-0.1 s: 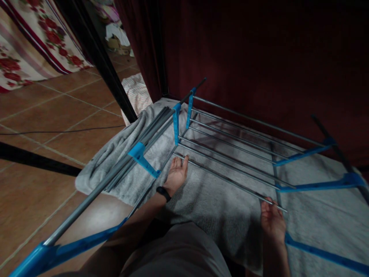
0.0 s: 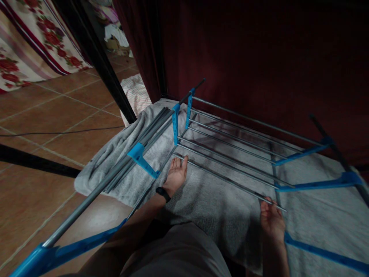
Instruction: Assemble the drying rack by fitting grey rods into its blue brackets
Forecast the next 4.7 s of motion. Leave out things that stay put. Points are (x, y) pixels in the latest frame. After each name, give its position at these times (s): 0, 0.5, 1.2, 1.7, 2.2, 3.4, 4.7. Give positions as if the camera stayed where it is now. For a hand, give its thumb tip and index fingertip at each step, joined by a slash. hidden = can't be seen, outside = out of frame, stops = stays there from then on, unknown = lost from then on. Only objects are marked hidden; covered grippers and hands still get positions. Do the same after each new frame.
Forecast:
grey metal rod: (221, 178) (222, 177) (222, 177) (222, 175) (224, 171) (309, 138) (210, 177)
left hand: (185, 168)/(187, 158) (185, 167)/(187, 157) (186, 167)/(188, 157) (191, 164)/(189, 153) (198, 150)/(190, 147) (235, 168)/(245, 155) (207, 182)/(220, 180)
right hand: (271, 203)/(273, 204) (273, 203)/(273, 204) (271, 202)/(272, 204) (271, 202)/(272, 203) (271, 206)/(274, 204) (244, 197)/(244, 194) (260, 197)/(259, 196)

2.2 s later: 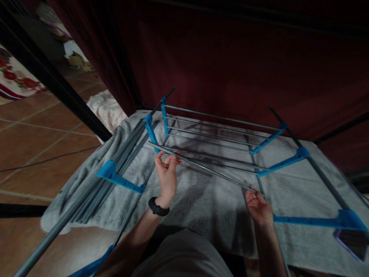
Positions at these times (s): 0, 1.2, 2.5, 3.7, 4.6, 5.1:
grey metal rod: (208, 170) (257, 128) (197, 179) (207, 177) stops
left hand: (176, 156)/(168, 154) (208, 165)/(214, 152) (194, 185)/(207, 180) (165, 168)/(160, 162) (182, 174)/(180, 172) (190, 175)/(187, 173)
right hand: (255, 193)/(257, 190) (230, 190)/(231, 188) (244, 186)/(244, 186) (254, 188)/(253, 191) (245, 189)/(246, 188) (239, 188)/(240, 188)

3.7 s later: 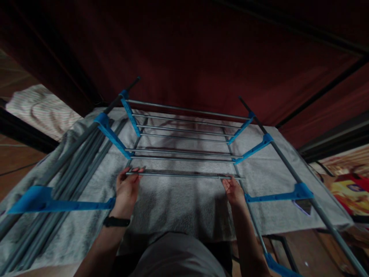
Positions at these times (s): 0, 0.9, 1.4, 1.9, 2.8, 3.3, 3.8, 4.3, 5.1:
left hand: (139, 174)/(131, 169) (160, 176)/(157, 175) (168, 176)/(165, 175) (168, 174)/(165, 178) (167, 183)/(174, 178) (161, 181)/(168, 176) (162, 182)/(170, 176) (163, 181)/(170, 176) (165, 180)/(171, 174)
right hand: (232, 177)/(231, 179) (224, 179)/(225, 178) (219, 179)/(220, 179) (220, 180)/(220, 181) (222, 180)/(223, 182) unknown

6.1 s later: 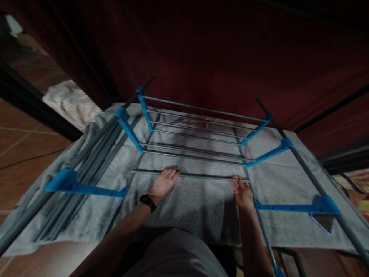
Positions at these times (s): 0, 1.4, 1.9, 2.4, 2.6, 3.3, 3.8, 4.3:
left hand: (172, 178)/(180, 174) (176, 179)/(179, 176) (175, 178)/(179, 177) (180, 178)/(177, 178) stops
right hand: (239, 180)/(241, 181) (239, 178)/(240, 178) (240, 176)/(239, 178) (238, 177)/(239, 178) (237, 177)/(238, 179) (237, 179)/(237, 180) (243, 173)/(242, 176) (261, 165)/(259, 166)

